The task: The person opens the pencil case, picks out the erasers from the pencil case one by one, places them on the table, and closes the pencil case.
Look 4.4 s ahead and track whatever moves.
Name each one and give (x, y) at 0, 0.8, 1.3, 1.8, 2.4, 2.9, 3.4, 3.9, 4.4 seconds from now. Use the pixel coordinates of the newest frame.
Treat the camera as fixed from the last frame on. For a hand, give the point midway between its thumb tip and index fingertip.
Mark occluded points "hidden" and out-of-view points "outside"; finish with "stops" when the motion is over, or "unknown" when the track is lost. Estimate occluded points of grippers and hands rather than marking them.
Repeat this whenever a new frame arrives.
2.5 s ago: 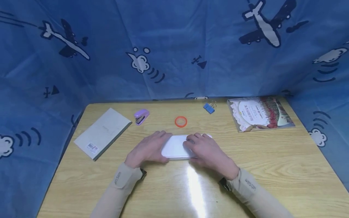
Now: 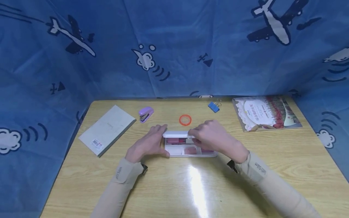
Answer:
white plastic pencil case: (190, 144) (191, 135) stops
pink eraser: (173, 140) (173, 140) (173, 140) (171, 141) (197, 131) (232, 134) (235, 136) stops
right hand: (193, 136) (194, 115) (182, 132) (175, 138) (200, 132) (232, 135) (232, 136) (231, 133) (207, 131)

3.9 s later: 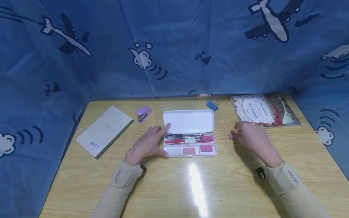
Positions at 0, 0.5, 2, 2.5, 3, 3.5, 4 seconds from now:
pale green eraser: (190, 140) (190, 140) (197, 137) (240, 131) (258, 139) stops
right hand: (230, 132) (206, 131) (202, 135) (241, 131) (257, 136) (254, 135) (253, 133)

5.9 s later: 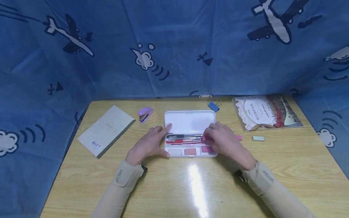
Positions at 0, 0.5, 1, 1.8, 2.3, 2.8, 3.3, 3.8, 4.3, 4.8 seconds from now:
dark pink eraser: (206, 139) (226, 138) (239, 149) stops
white eraser: (175, 152) (175, 152) (175, 152) (175, 152) (175, 152) (175, 152) (174, 152) (174, 151) (180, 146) (232, 140)
right hand: (205, 138) (221, 138) (235, 148) (234, 150) (230, 143) (190, 150) (182, 153) (179, 149) (187, 145) (233, 138)

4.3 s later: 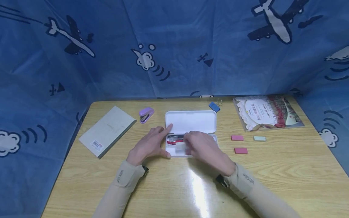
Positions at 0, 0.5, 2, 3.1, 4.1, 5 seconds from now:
white eraser: (181, 147) (233, 140) (263, 150) (266, 150) stops
salmon pink eraser: (189, 152) (189, 152) (189, 152) (190, 153) (189, 152) (237, 157)
right hand: (188, 145) (234, 138) (260, 146) (190, 151) (188, 150) (234, 153)

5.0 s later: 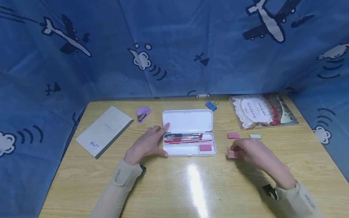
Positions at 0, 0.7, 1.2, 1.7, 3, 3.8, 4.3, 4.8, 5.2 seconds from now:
salmon pink eraser: (233, 154) (240, 162) (240, 162) hidden (242, 161) stops
magenta pink eraser: (205, 148) (205, 148) (205, 148) (205, 148) (205, 147) (244, 147) (267, 160) stops
right hand: (230, 151) (237, 158) (238, 158) (214, 145) (207, 144) (244, 148) (267, 158) (265, 159) (262, 156)

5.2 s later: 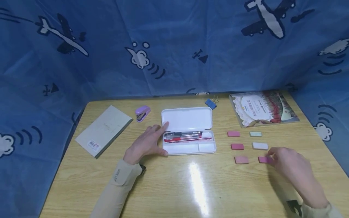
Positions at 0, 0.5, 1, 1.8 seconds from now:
white plastic pencil case: (188, 131) (188, 131) (188, 132) (189, 138)
right hand: (263, 154) (220, 122) (206, 111) (210, 122)

